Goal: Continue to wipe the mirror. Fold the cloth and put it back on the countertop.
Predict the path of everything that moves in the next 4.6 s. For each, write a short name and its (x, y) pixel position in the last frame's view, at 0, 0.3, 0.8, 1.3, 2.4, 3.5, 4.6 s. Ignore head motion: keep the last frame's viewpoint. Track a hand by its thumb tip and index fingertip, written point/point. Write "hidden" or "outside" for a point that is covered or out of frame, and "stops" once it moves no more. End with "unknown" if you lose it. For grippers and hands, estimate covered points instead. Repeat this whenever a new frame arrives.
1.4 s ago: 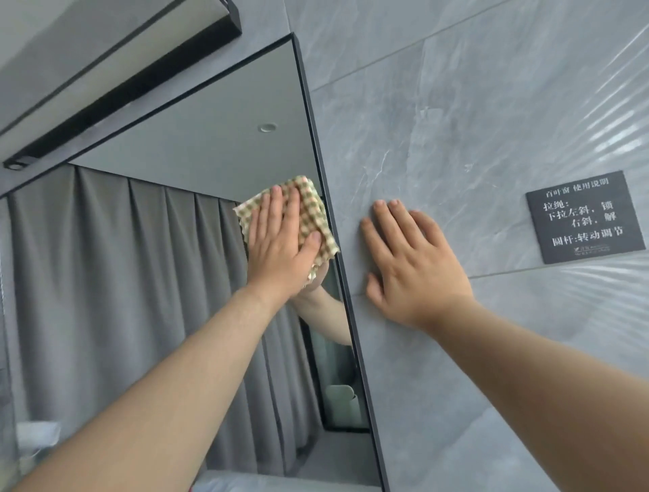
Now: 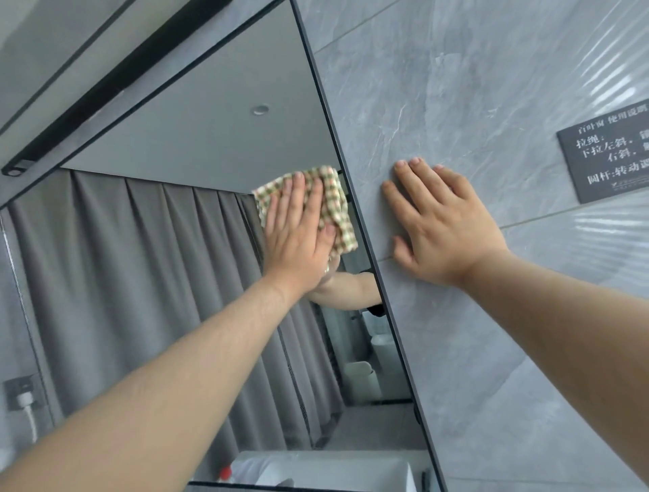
green and beige checkered cloth: (309, 211) (324, 303) (377, 434) outside hidden hidden hidden
left hand: (326, 222)/(312, 181) (343, 312)/(330, 268) (398, 448)/(392, 403) outside unknown
right hand: (401, 232)/(399, 180) (401, 231)/(399, 180) (418, 281)/(413, 227) outside unknown

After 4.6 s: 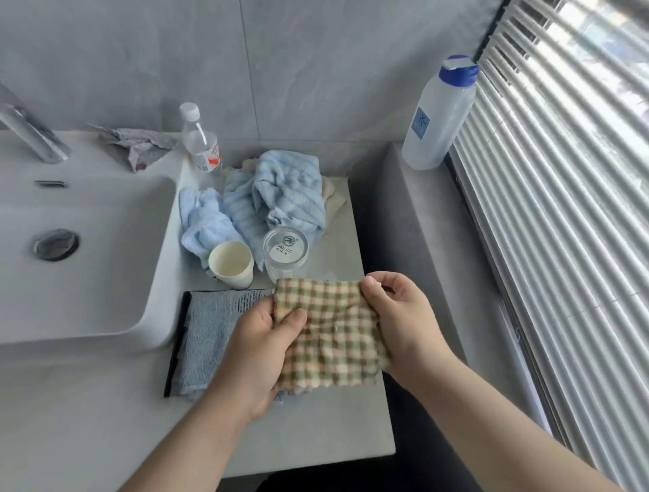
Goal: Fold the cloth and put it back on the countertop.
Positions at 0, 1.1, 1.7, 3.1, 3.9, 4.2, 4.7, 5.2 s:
green and beige checkered cloth: (328, 333) outside outside hidden hidden hidden outside outside
left hand: (303, 313)/(311, 301) outside outside unknown
right hand: (360, 277)/(358, 281) outside/(234, 488) outside unknown

